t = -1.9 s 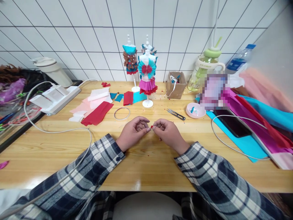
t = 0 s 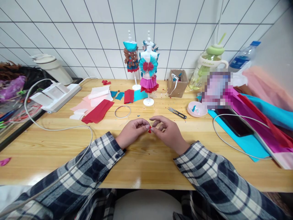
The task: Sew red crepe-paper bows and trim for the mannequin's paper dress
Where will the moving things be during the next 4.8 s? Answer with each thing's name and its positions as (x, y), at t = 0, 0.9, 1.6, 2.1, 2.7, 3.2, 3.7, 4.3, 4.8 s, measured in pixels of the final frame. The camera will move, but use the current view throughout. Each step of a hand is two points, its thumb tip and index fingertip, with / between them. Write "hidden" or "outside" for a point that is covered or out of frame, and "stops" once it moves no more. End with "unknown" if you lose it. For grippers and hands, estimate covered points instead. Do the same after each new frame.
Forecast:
left hand: (152, 127)/(150, 128) (152, 130)/(150, 121) (153, 129)/(152, 130) stops
right hand: (152, 129)/(149, 124) (152, 129)/(152, 130) (153, 126)/(153, 127) (153, 128)/(152, 127) (155, 129)/(154, 128) (153, 129)/(152, 129) (152, 130)/(151, 129) (155, 127)/(152, 128) (154, 131)/(153, 131)

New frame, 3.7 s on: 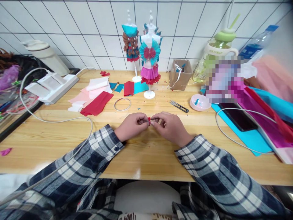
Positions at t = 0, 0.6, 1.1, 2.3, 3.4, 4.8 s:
black thread snips: (180, 107) (180, 107) (180, 107) (180, 107) (179, 106) (159, 122)
left hand: (150, 124)/(148, 126) (152, 123)/(151, 124) (151, 123)/(150, 124) (152, 122)/(151, 121) (147, 117)/(145, 118) (150, 119)/(149, 119)
right hand: (153, 123)/(151, 122) (155, 120)/(152, 121) (154, 124)/(153, 124) (151, 124)/(151, 124) (179, 112)/(179, 105) (160, 118)/(161, 128)

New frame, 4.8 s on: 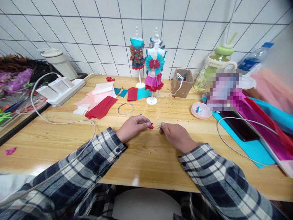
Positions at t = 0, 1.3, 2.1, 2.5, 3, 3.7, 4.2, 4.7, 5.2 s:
black thread snips: (161, 128) (158, 130) (158, 130) (156, 128) (162, 123) (165, 124) (164, 128) (154, 127) (153, 128)
left hand: (153, 124)/(152, 125) (155, 128)/(153, 128) (155, 127)/(153, 128) (154, 126)/(152, 128) (152, 123)/(150, 123) (155, 128)/(154, 127) (154, 132)/(153, 133) (151, 124)/(150, 126) (151, 126)/(150, 127)
right hand: (162, 124)/(162, 135) (160, 127)/(161, 137) (159, 127)/(160, 134) (158, 126)/(158, 134) (164, 119)/(161, 125) (156, 128)/(155, 128) (153, 132)/(152, 131) (156, 128)/(155, 132) (153, 129)/(154, 133)

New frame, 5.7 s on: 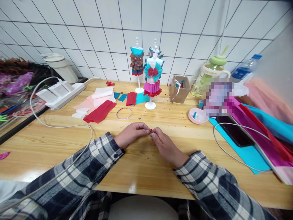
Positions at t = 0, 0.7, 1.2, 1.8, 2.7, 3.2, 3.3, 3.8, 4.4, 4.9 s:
black thread snips: (152, 134) (152, 134) (153, 134) (153, 132) (169, 132) (178, 131) stops
right hand: (152, 134)/(152, 138) (152, 134)/(152, 138) (153, 134)/(153, 139) (153, 133)/(154, 138) (157, 131)/(157, 133) (154, 137)/(154, 138) (154, 136)/(154, 138) (156, 132)/(154, 132) stops

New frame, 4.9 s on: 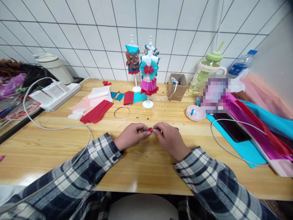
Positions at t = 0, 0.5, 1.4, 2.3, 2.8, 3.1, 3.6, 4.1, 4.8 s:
small red crepe-paper bow: (150, 130) (149, 130) (149, 133) (149, 132) (149, 133) (150, 132) (149, 130) (145, 123) (146, 124)
black thread snips: (176, 129) (176, 129) (176, 129) (176, 129) (176, 129) (176, 129) (169, 126) (161, 124) (151, 127)
left hand: (152, 133)/(151, 134) (151, 133)/(150, 134) (151, 135)/(150, 137) (151, 134)/(149, 136) (150, 130)/(148, 131) (150, 128)/(148, 131) (149, 128)/(147, 131) (146, 122)/(143, 124) (147, 122)/(145, 126)
right hand: (155, 130)/(153, 132) (153, 132)/(152, 131) (153, 133)/(151, 130) (151, 133)/(151, 133) (151, 132)/(151, 133) (151, 130)/(152, 131) (156, 127)/(154, 124) (162, 129)/(162, 128) (152, 130)/(155, 137)

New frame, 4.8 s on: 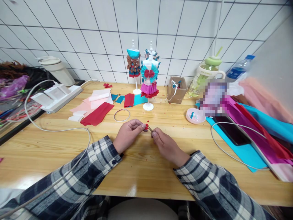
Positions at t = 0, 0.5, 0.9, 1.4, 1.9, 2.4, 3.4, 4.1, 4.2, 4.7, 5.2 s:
small red crepe-paper bow: (146, 127) (146, 127) (147, 128) (149, 132) (151, 136) (151, 135) (151, 135) (151, 132) (151, 132) (152, 134) (151, 138)
black thread snips: (152, 130) (151, 130) (151, 131) (164, 128) (175, 131) stops
left hand: (148, 125)/(145, 128) (147, 125)/(145, 128) (148, 126)/(146, 129) (150, 130)/(148, 133) (152, 134)/(151, 136) (152, 135)/(150, 135) (152, 134)/(151, 135) (151, 133)/(153, 128) (152, 135)/(153, 128) (152, 136)/(151, 128) (151, 139)/(151, 128)
right hand: (153, 133)/(155, 140) (152, 134)/(155, 141) (152, 134)/(154, 140) (164, 130)/(163, 127) (153, 135)/(153, 135) (153, 134)/(152, 132) (152, 135)/(153, 135) (151, 134)/(151, 136) (152, 135)/(151, 136) (153, 136)/(153, 138) (153, 138)/(152, 137)

